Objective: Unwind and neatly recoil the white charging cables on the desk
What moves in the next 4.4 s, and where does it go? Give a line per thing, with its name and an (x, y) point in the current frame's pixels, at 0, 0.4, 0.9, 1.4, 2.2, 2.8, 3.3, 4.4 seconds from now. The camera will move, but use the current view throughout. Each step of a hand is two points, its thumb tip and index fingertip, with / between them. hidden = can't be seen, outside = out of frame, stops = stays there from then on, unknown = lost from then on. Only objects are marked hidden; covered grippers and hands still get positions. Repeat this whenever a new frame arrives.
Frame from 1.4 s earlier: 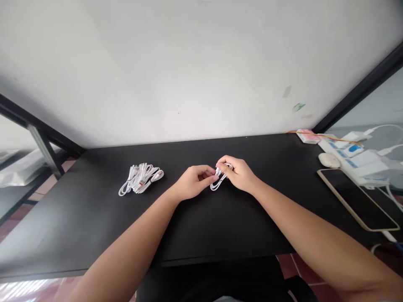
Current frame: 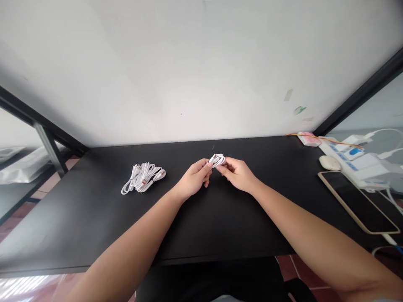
white charging cable: (216, 161) (214, 162) (211, 164) (208, 161) (205, 159) (208, 161) (212, 166) (210, 165)
black twist tie: (215, 166) (216, 167) (221, 160) (224, 156) (238, 153) hidden hidden hidden
left hand: (215, 163)/(214, 169) (212, 161)/(211, 170) (215, 165)/(211, 172) (212, 162)/(208, 169) (205, 157)/(205, 165) (211, 162)/(209, 163) (215, 164)/(215, 167) (207, 166)/(210, 167)
right hand: (217, 167)/(218, 170) (217, 168)/(218, 171) (224, 160)/(227, 166) (227, 157)/(228, 162) (235, 153)/(226, 155) (219, 166)/(217, 169) (219, 164)/(220, 169) (223, 156)/(225, 163)

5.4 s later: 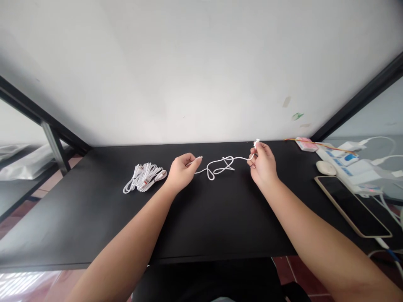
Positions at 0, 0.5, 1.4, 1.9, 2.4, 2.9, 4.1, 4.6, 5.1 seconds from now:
white charging cable: (220, 165) (214, 161) (218, 162) (213, 170) (214, 168) (210, 165) (194, 160) (196, 157) (209, 162)
black twist tie: hidden hidden hidden hidden hidden hidden hidden (227, 169) (219, 163)
left hand: (202, 159)/(194, 168) (156, 141)/(158, 157) (194, 156)/(181, 163) (217, 176)/(198, 169) (217, 168)/(206, 166) (222, 168)/(218, 174) (205, 158)/(204, 172) (196, 156)/(200, 165) (214, 166)/(210, 174)
right hand: (256, 141)/(256, 146) (266, 138)/(264, 145) unknown

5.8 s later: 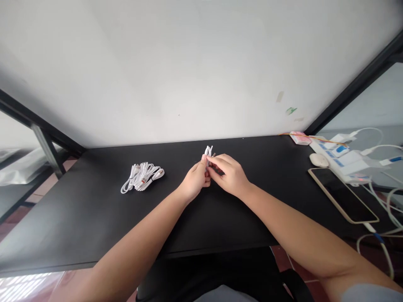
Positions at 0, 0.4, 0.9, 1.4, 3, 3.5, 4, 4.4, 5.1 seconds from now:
white charging cable: (208, 154) (206, 155) (209, 159) (214, 159) (209, 159) (205, 158) (205, 157) (208, 163) (205, 159)
black twist tie: (210, 161) (208, 162) (204, 168) (209, 169) (210, 166) (210, 164) (210, 166) stops
left hand: (208, 154)/(208, 170) (203, 154)/(206, 167) (204, 153)/(204, 170) (209, 158)/(209, 172) (210, 160)/(208, 171) (208, 157)/(209, 166) (206, 158)/(204, 170) (210, 164)/(203, 174) (207, 158)/(203, 171)
right hand: (212, 167)/(204, 160) (209, 168)/(216, 167) (207, 176)/(206, 172) (210, 171)/(213, 172) (211, 168)/(211, 171) (215, 166)/(211, 167) (215, 168)/(213, 172) (214, 172)/(216, 176) (214, 168)/(216, 172)

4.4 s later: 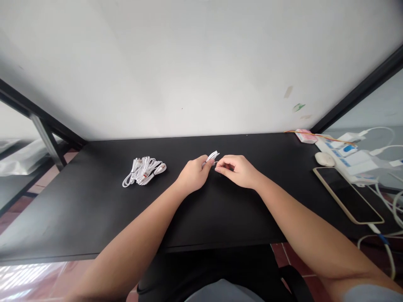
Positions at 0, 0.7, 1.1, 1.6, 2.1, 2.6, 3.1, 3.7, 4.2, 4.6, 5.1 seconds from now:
white charging cable: (211, 159) (208, 155) (205, 153) (206, 152) (204, 152) (204, 151) (206, 151) stops
left hand: (213, 160)/(205, 170) (209, 154)/(206, 167) (206, 153)/(205, 165) (207, 153)/(205, 165) (207, 151)/(206, 163) (206, 150)/(204, 162) (208, 151)/(205, 163) (207, 150)/(206, 163) (210, 152)/(209, 165) (208, 149)/(207, 162) (211, 153)/(209, 164)
right hand: (217, 168)/(219, 172) (217, 164)/(219, 168) (219, 164)/(219, 167) (216, 166)/(214, 165) (220, 162)/(217, 164) (218, 161)/(217, 163) (217, 163)/(218, 165) (214, 166)/(212, 167) (216, 159)/(221, 159) (220, 162)/(215, 156) (216, 160)/(219, 166)

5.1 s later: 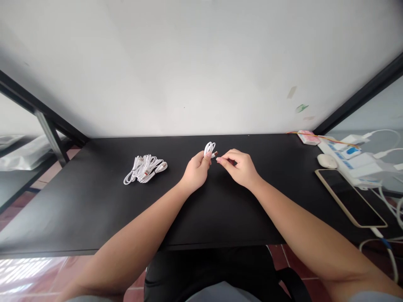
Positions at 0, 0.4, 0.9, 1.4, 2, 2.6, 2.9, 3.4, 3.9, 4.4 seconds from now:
white charging cable: (210, 151) (211, 151) (207, 150) (208, 151) (212, 153) (205, 151) (153, 150) (145, 163) stops
left hand: (213, 152)/(210, 163) (214, 153)/(210, 164) (210, 150)/(208, 162) (209, 150)/(209, 163) (216, 157)/(215, 165) (210, 155)/(206, 161) (152, 154)/(154, 146) (153, 162)/(142, 155) (211, 173)/(203, 152) (210, 175)/(201, 154)
right hand: (218, 159)/(221, 165) (221, 157)/(223, 156) (220, 162)/(217, 158) (221, 162)/(217, 164) (220, 161)/(223, 165) (218, 163)/(219, 164) (219, 164)/(219, 164) (218, 166)/(218, 165) (217, 170)/(220, 152) (215, 168)/(219, 151)

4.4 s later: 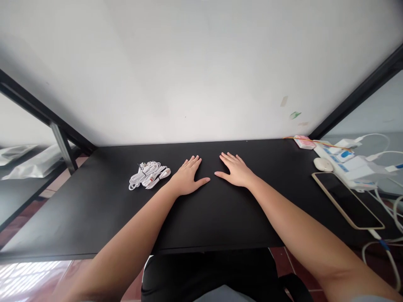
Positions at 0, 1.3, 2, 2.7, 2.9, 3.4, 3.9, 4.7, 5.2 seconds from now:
white charging cable: hidden hidden (156, 172) (168, 168) (179, 163) (207, 167) (214, 163) stops
left hand: (210, 179)/(202, 160) (202, 173)/(198, 160) (163, 177)/(155, 174) (174, 169)/(168, 173) (177, 161)/(178, 163) (205, 169)/(207, 166) (214, 158)/(212, 165) (218, 160)/(217, 164) (218, 165)/(217, 164)
right hand: (215, 173)/(218, 156) (215, 172)/(218, 156) (216, 171)/(218, 156) (215, 171)/(218, 156) (216, 171)/(218, 157) (214, 167)/(209, 169) (220, 162)/(219, 168) (220, 159)/(217, 165) (222, 157)/(223, 163)

